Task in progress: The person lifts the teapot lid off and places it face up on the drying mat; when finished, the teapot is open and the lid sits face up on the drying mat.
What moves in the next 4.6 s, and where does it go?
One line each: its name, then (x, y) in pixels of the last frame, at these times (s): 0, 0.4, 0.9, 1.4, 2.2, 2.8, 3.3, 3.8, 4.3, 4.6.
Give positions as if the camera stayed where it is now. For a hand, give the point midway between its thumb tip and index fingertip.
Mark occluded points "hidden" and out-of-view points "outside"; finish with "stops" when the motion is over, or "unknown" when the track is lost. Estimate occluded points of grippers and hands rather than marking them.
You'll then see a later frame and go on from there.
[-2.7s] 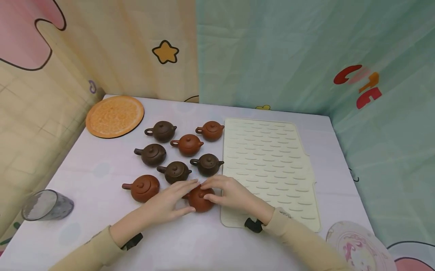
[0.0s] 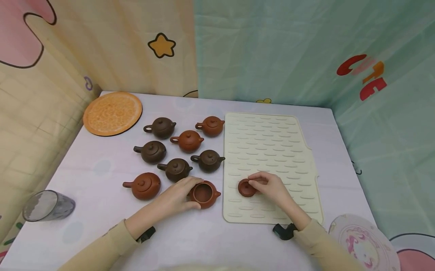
dark brown teapot lid: (209, 157) (209, 157) (209, 157) (209, 157) (210, 156) (238, 141) (245, 151) stops
left hand: (200, 195) (201, 190) (193, 157) (205, 157) stops
right hand: (247, 181) (245, 181) (245, 159) (210, 151) (206, 156) (238, 137) (244, 145) (244, 146) unknown

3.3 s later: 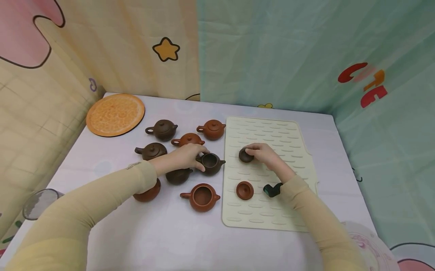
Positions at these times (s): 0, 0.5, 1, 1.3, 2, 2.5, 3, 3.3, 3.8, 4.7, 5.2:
small red clay teapot lid: (213, 125) (213, 125) (213, 125) (213, 125) (213, 125) (214, 125) (218, 118) (239, 118) (254, 126) (253, 132) (253, 131)
left hand: (206, 162) (206, 162) (206, 161) (206, 159) (200, 124) (198, 127) (198, 128) (199, 127) (198, 127) (198, 127) (191, 122)

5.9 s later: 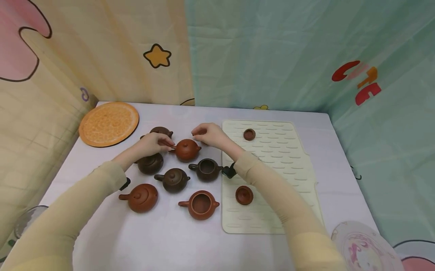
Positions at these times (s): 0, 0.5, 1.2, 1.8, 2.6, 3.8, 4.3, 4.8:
red clay teapot lid: (186, 146) (186, 147) (195, 139) (263, 140) (266, 150) (266, 154) stops
left hand: (170, 148) (171, 148) (171, 148) (170, 148) (171, 148) (165, 145) (157, 172) (159, 178)
right hand: (191, 136) (181, 144) (196, 134) (264, 130) (266, 143) (265, 138) (207, 147) (171, 172)

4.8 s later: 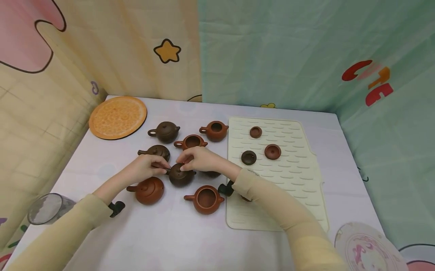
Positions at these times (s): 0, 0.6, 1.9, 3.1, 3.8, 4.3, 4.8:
dark brown teapot lid: (179, 172) (180, 170) (259, 159) (278, 176) stops
left hand: (165, 171) (164, 172) (164, 172) (165, 172) (148, 177) (141, 188) (133, 189)
right hand: (177, 166) (175, 171) (261, 154) (278, 169) (263, 154) (173, 169) (142, 185)

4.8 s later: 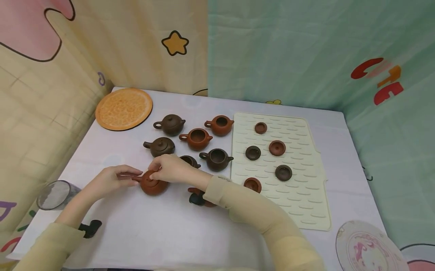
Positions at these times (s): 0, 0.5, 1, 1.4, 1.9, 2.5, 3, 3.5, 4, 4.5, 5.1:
red clay teapot lid: (151, 179) (151, 179) (150, 179) (148, 180) (219, 163) (285, 184) (285, 195) stops
left hand: (138, 180) (136, 180) (137, 180) (136, 181) (137, 182) (136, 182) (136, 183) (136, 182) (134, 168) (145, 142) (148, 143)
right hand: (147, 176) (145, 181) (147, 181) (144, 179) (221, 159) (283, 182) (284, 193) (285, 193) (280, 174) (207, 141) (158, 141)

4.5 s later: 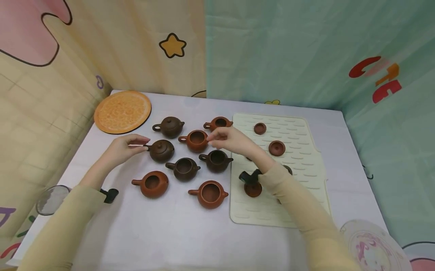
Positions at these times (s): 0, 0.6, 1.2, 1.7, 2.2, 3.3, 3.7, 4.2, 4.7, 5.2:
small dark brown teapot lid: (160, 147) (160, 147) (159, 146) (158, 141) (233, 113) (297, 130) (296, 133) stops
right hand: (207, 142) (157, 143) (155, 147) (157, 138) (232, 109) (298, 125) (298, 127) (298, 128) (298, 128) (299, 123)

